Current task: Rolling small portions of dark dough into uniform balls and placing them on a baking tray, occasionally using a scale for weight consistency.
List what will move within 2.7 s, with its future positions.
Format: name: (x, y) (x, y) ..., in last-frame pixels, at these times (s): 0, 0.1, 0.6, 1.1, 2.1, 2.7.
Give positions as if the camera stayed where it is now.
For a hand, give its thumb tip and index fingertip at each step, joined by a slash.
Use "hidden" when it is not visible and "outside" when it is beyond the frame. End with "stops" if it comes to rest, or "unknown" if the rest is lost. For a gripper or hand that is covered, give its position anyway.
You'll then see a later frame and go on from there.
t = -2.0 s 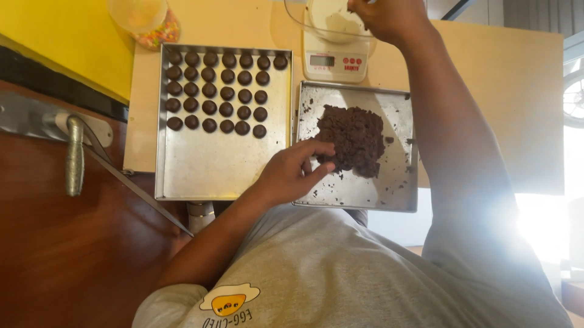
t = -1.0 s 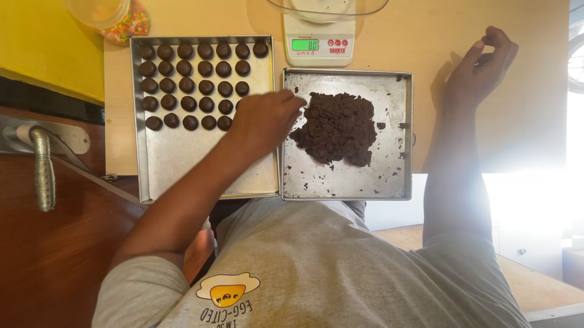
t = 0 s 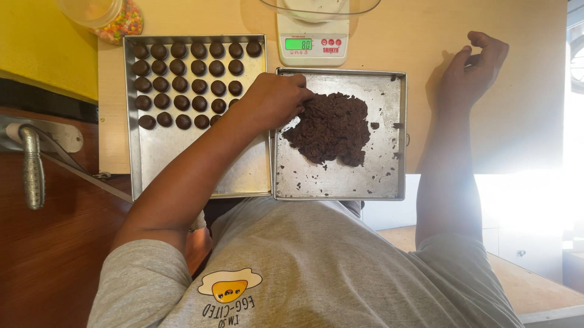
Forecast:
left hand: (301, 109)/(307, 101) (303, 105)/(302, 102) (303, 100)/(307, 95) (300, 106)/(316, 98) (308, 93)/(309, 85) outside

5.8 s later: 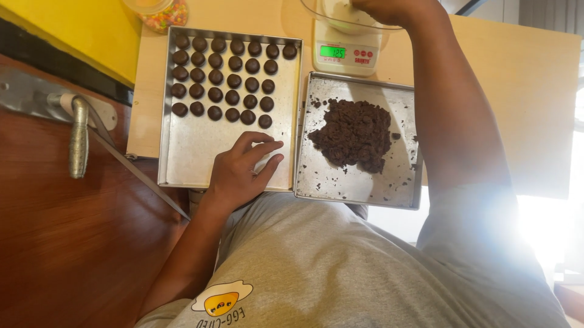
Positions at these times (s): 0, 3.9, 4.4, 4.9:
left hand: (280, 157)/(281, 146) (284, 159)/(289, 147) (283, 153)/(290, 143) (284, 148)/(290, 137)

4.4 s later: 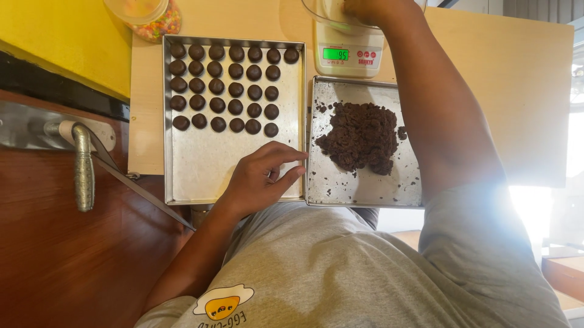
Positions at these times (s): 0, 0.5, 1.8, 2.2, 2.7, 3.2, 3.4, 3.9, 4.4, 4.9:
left hand: (299, 167)/(307, 157) (301, 162)/(306, 151) (277, 131)/(329, 92) (285, 109)/(329, 86) (280, 88)/(339, 56) (288, 87)/(348, 63) (328, 112)/(378, 83) (324, 127)/(371, 96) (314, 130)/(366, 94) (313, 117)/(354, 99)

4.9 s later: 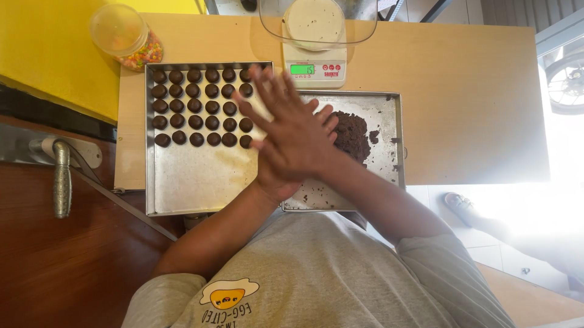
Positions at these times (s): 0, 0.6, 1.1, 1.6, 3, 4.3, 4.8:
left hand: (269, 117)/(304, 98) (220, 104)/(264, 77) (223, 108)/(268, 81) (230, 110)/(276, 84) (225, 114)/(273, 84) (231, 113)/(278, 85) (239, 116)/(280, 96)
right hand: (249, 143)/(232, 97) (280, 179)/(264, 148) (277, 182)/(261, 149) (283, 194)/(258, 164) (282, 175)/(273, 139) (284, 173)/(273, 143) (282, 174)/(267, 152)

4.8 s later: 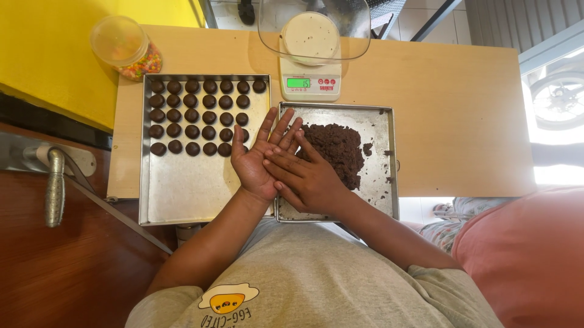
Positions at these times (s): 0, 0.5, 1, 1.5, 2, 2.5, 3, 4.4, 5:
dark dough ball: hidden hidden (273, 162) (273, 165) (272, 169) (271, 172) (281, 157) (276, 113) (256, 101)
left hand: (234, 127)/(275, 108) (233, 128)/(277, 109) (231, 127)/(278, 106) (230, 128)/(274, 108) (238, 128)/(284, 109) (231, 124)/(277, 102) (253, 113)/(294, 103) (190, 143)/(189, 134) (174, 145)/(173, 139)
right hand: (275, 185)/(261, 163) (279, 188)/(269, 157) (276, 193)/(271, 157) (271, 197)/(262, 164) (277, 184)/(271, 153) (264, 184)/(266, 167) (276, 165)/(278, 144) (278, 122)/(279, 110) (259, 105)/(259, 91)

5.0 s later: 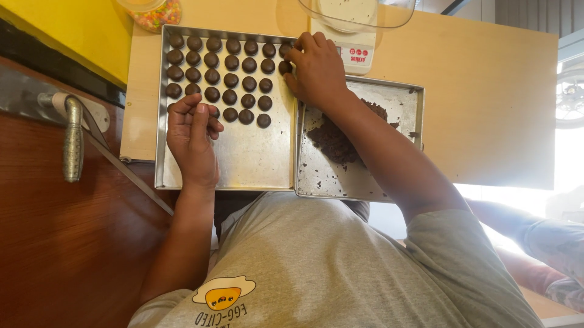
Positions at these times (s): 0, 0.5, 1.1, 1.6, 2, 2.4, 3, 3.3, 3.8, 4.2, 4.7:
left hand: (203, 106)/(200, 99) (224, 104)/(221, 97) (255, 99)/(254, 92) (270, 104)/(271, 97) (276, 112)/(278, 106) (272, 120)/(273, 114) (277, 123)/(278, 117) (267, 126)/(269, 120) (267, 141)/(282, 132) (310, 151)/(318, 151) (340, 168)/(345, 169)
right hand: (286, 72)/(288, 57) (344, 127)/(349, 95) (380, 155)/(383, 136) (387, 168)/(386, 150) (393, 135)/(390, 128) (323, 104)/(318, 91) (331, 96)/(325, 96) (335, 94)/(338, 90) (386, 97)/(379, 93) (392, 147)/(388, 137) (380, 172)/(385, 149)

